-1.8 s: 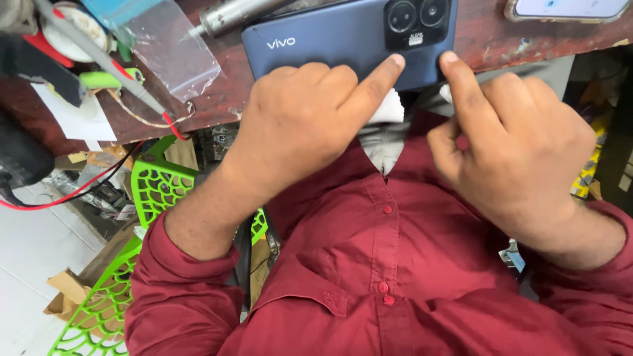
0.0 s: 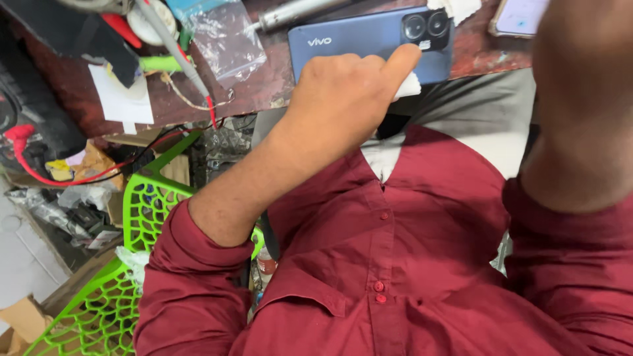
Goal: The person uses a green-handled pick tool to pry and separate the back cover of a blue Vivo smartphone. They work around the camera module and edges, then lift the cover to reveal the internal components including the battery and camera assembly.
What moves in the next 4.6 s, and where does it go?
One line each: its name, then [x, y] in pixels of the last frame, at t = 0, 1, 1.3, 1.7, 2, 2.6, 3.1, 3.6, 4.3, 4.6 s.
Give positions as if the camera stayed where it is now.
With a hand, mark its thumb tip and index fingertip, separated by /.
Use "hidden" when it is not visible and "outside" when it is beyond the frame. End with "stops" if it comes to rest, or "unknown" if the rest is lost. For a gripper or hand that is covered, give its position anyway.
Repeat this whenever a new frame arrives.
green-handled pick tool: hidden [464, 126] [462, 127] [463, 127] [465, 127] [476, 125] [483, 120] [484, 120] [482, 121] [477, 121]
white cleaning cloth: [408, 87] [398, 108] stops
left hand: [383, 78]/[399, 59] [399, 101]/[406, 73] [396, 104]/[409, 72] [394, 104]/[408, 73] [398, 103]/[413, 70] [392, 107]/[413, 73] [401, 110]/[410, 73] [402, 109]/[409, 74] [400, 107]/[410, 72] [395, 106]/[410, 72]
right hand: [524, 18]/outside [428, 106]/[443, 95] [428, 103]/[441, 95] [428, 105]/[439, 94] [432, 107]/[443, 95] [439, 105]/[448, 90] [444, 103]/[452, 88] [443, 104]/[450, 90] [444, 104]/[452, 91] [438, 101]/[448, 90]

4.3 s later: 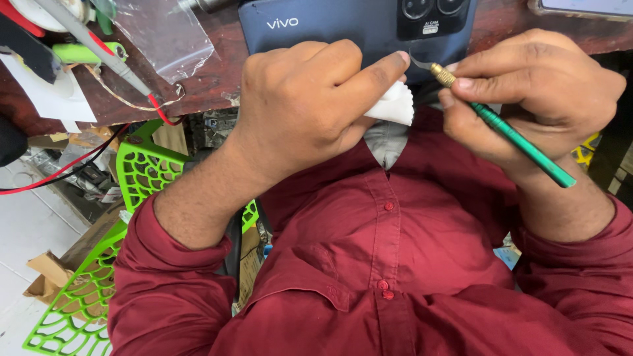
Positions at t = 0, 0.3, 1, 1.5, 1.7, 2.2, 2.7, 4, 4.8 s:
green-handled pick tool: [497, 123] [490, 122] [483, 123] [476, 128] [462, 131] [459, 129] [454, 133] [453, 131] [449, 130]
white cleaning cloth: [394, 105] [394, 105] [394, 104] [393, 105] [393, 105] [392, 105] [393, 106] [390, 87] [222, 16]
right hand: [450, 95]/[462, 81] [443, 91]/[456, 80] [437, 92]/[453, 81] [438, 93]/[454, 86] [431, 90]/[448, 93] [426, 93]/[441, 94] [424, 98]/[441, 98] [427, 96]/[440, 100] [434, 89]/[432, 94]

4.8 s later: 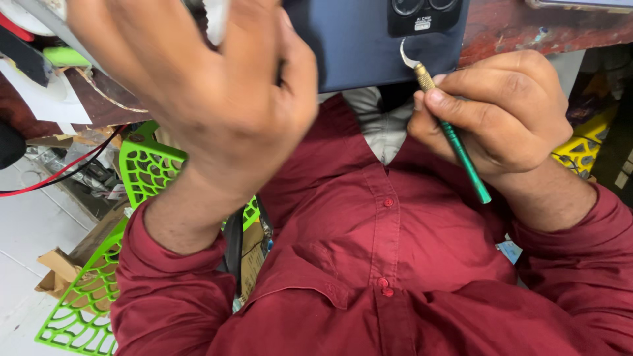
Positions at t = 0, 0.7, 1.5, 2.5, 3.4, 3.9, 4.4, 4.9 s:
white cleaning cloth: [215, 20] [231, 21] stops
left hand: [243, 51]/outside [373, 77]/[366, 66] [371, 76]/[367, 64] [373, 77]/[366, 65] [372, 76]/[369, 62] [372, 76]/[369, 61] [372, 77]/[369, 63] [378, 75]/[369, 61]
right hand: [434, 88]/[431, 94] [425, 96]/[437, 98] [428, 96]/[434, 98] [429, 93]/[434, 96] [427, 92]/[441, 99] [429, 91]/[440, 98] [429, 90]/[442, 97] [430, 87]/[446, 96]

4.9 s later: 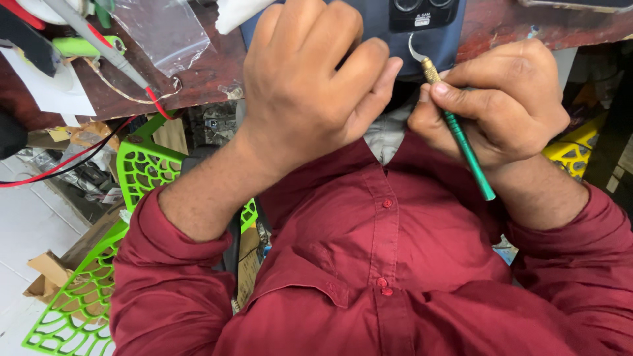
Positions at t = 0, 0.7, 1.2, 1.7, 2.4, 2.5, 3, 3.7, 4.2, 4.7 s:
green-handled pick tool: [454, 126] [452, 126] [448, 125] [454, 128] [455, 132] [456, 133] [452, 141] [497, 120] [488, 123] [495, 120]
left hand: [378, 71]/[369, 56] [385, 63]/[373, 49] [382, 65]/[369, 52] [382, 68]/[369, 52] [381, 68]/[366, 56] [382, 66]/[366, 54] [375, 87]/[392, 65] [362, 76]/[371, 67] [350, 78]/[329, 74] [346, 81]/[339, 73]
right hand: [427, 86]/[442, 92] [421, 79]/[437, 87] [420, 77]/[435, 87] [426, 82]/[442, 93] [426, 84]/[443, 98] [425, 86]/[442, 97] [414, 105]/[430, 106] [445, 101]/[463, 95] [452, 78]/[464, 72] [459, 76]/[463, 80]

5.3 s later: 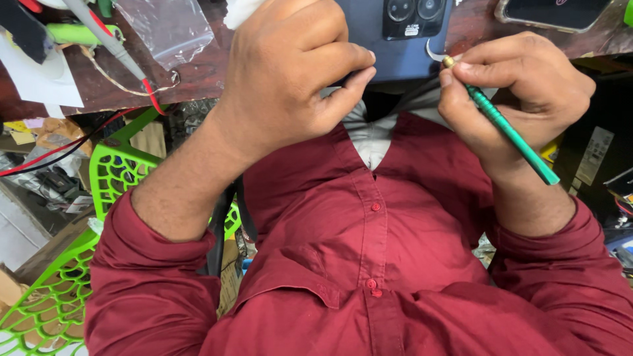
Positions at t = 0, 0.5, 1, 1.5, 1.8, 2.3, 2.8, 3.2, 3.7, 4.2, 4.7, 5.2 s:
green-handled pick tool: [494, 117] [496, 115] [493, 114] [486, 112] [485, 112] [480, 109] [490, 111] [472, 109] [478, 107] [480, 108] [474, 108] [525, 98]
left hand: [360, 78]/[352, 69] [360, 78]/[351, 69] [359, 76]/[350, 69] [360, 73]/[348, 69] [360, 73]/[348, 69] [359, 73]/[347, 69] [359, 74]/[350, 70] [359, 74]/[347, 69] [359, 72]/[344, 68] [357, 72]/[344, 68] [357, 73]/[345, 66] [383, 65]/[393, 44]
right hand: [464, 72]/[469, 80] [460, 66]/[471, 79] [460, 68]/[467, 73] [450, 72]/[458, 75] [443, 73]/[451, 73] [443, 81]/[446, 69] [456, 81]/[455, 70] [442, 85]/[443, 73] [440, 80]/[435, 70] [443, 79]/[441, 70] [438, 80]/[437, 74] [482, 67]/[482, 60]

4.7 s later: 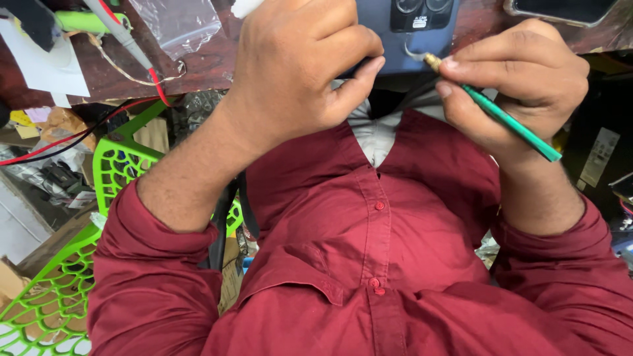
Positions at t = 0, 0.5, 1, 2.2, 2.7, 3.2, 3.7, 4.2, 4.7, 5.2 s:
green-handled pick tool: [486, 104] [538, 94] [531, 95] [530, 98] [530, 98] [529, 117] [521, 150] [528, 169] [544, 192] [623, 159]
left hand: [368, 66]/[356, 58] [395, 58]/[405, 36] [398, 65]/[396, 45] [391, 57]/[394, 40] [393, 61]/[376, 44] [414, 140]/[397, 109] [405, 115]/[398, 106] [402, 129]/[391, 127] [404, 169]/[414, 161] [415, 181]/[408, 173]
right hand: [449, 76]/[448, 68] [495, 62]/[495, 56] [487, 59]/[489, 56] [489, 67]/[491, 59] [484, 69]/[489, 59] [471, 98]/[481, 82] [439, 125]/[449, 119] [442, 151]/[445, 141] [461, 182]/[462, 173] [524, 181]/[532, 167]

